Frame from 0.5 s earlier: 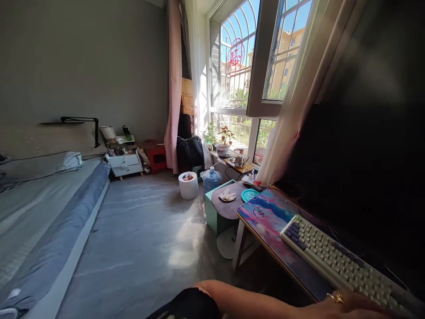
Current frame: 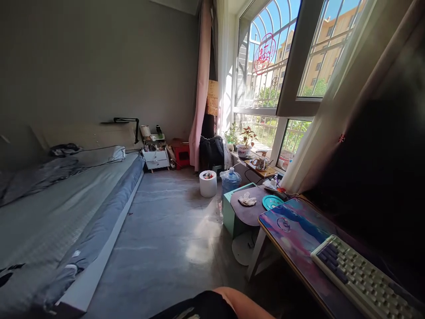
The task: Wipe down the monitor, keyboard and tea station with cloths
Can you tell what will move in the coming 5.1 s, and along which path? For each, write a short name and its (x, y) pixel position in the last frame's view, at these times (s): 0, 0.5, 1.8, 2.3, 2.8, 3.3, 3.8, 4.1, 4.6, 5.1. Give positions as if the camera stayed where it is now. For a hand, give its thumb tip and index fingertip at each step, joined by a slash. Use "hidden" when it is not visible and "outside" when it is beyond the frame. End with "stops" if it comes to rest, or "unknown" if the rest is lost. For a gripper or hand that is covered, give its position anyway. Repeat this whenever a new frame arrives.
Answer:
magenta cleaning cloth: hidden outside outside outside outside (359, 309) outside outside outside (329, 241)

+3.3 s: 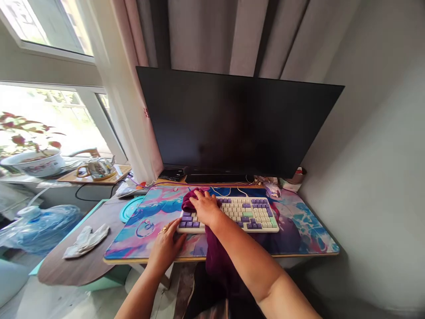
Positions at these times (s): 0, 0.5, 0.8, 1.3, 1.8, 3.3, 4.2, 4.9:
magenta cleaning cloth: (211, 241) (253, 249) (279, 246) (215, 251) (180, 218) (215, 240) (256, 240) (272, 237)
left hand: (183, 232)/(182, 218) (183, 231)/(183, 218) (183, 232)/(183, 219) (182, 234)/(175, 217) (175, 232)/(165, 211) (185, 230)/(187, 215) stops
right hand: (198, 206)/(190, 200) (264, 208)/(255, 198) (280, 213)/(272, 207) (187, 198)/(184, 196) (169, 249)/(166, 245) (195, 199)/(186, 190) (265, 200)/(258, 198) (275, 209)/(267, 191)

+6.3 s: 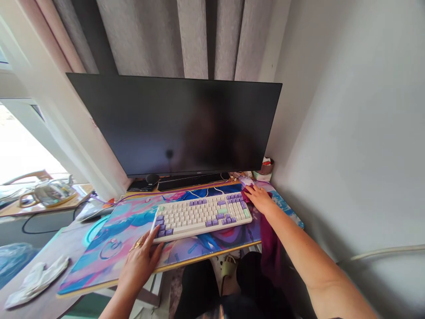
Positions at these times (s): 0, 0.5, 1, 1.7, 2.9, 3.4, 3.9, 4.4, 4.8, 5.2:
magenta cleaning cloth: (268, 235) (270, 240) (269, 244) (273, 243) (272, 224) (274, 234) (269, 243) (238, 240) (189, 246) (126, 261)
left hand: (160, 241)/(158, 226) (160, 241)/(158, 226) (160, 241)/(158, 226) (157, 244)/(156, 228) (160, 242)/(153, 221) (160, 241)/(153, 226) (155, 243)/(153, 228) (153, 250)/(153, 229) (168, 277)/(178, 248) (139, 294)/(144, 255)
right hand: (251, 197)/(242, 194) (253, 199)/(241, 195) (264, 221)/(249, 214) (278, 226)/(269, 212) (267, 193)/(258, 186) (276, 220)/(268, 207) (261, 214)/(251, 203) (245, 255)/(233, 240) (186, 280)/(168, 266) (124, 285)/(120, 260)

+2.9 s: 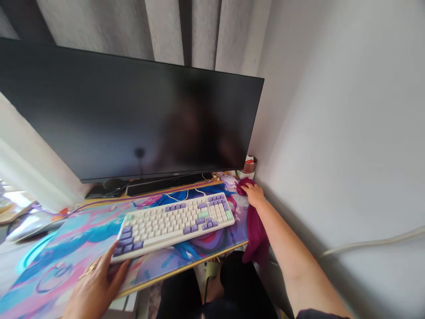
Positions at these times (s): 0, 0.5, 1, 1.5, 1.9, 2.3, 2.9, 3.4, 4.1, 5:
magenta cleaning cloth: (254, 223) (257, 234) (251, 244) (219, 246) (163, 261) (72, 294) (86, 279) (66, 276) (50, 298) outside
left hand: (126, 259)/(117, 235) (125, 258)/(117, 241) (119, 262)/(117, 243) (116, 270)/(117, 244) (131, 307)/(145, 268) outside/(98, 283) (86, 294)/(94, 267) (103, 239)/(119, 224) (72, 229)/(82, 218) outside
right hand: (250, 193)/(241, 186) (258, 220)/(251, 207) (244, 215)/(234, 204) (226, 261)/(215, 245) (157, 302)/(134, 288) outside/(64, 292) (173, 248)/(159, 238) (221, 237)/(220, 219) (222, 237)/(219, 220) (224, 240)/(219, 225)

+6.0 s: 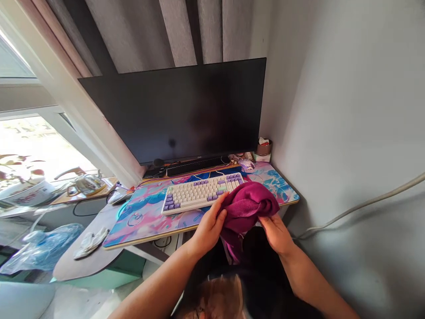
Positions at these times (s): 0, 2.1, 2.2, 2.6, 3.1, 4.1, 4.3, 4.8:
magenta cleaning cloth: (246, 211) (258, 235) (252, 232) (251, 227) (246, 219) (245, 217) (241, 264) (240, 254)
left hand: (226, 209)/(229, 192) (244, 221)/(246, 212) (236, 212)/(239, 203) (234, 206)/(235, 186) (213, 194)/(212, 185) (206, 207)/(205, 199) (193, 279)/(197, 277) (210, 236)/(209, 229)

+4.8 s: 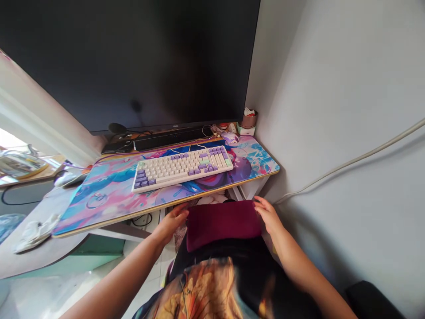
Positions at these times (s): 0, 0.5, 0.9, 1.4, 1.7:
magenta cleaning cloth: (223, 223) (224, 223) (233, 218) (215, 212) (212, 214)
left hand: (192, 210)/(190, 204) (199, 231)/(196, 216) (210, 220)/(209, 213) (191, 200)/(218, 203) (195, 210)/(207, 207)
right hand: (255, 208)/(253, 199) (241, 215)/(245, 216) (244, 203)/(240, 197) (216, 198)/(211, 188) (221, 199)/(225, 186)

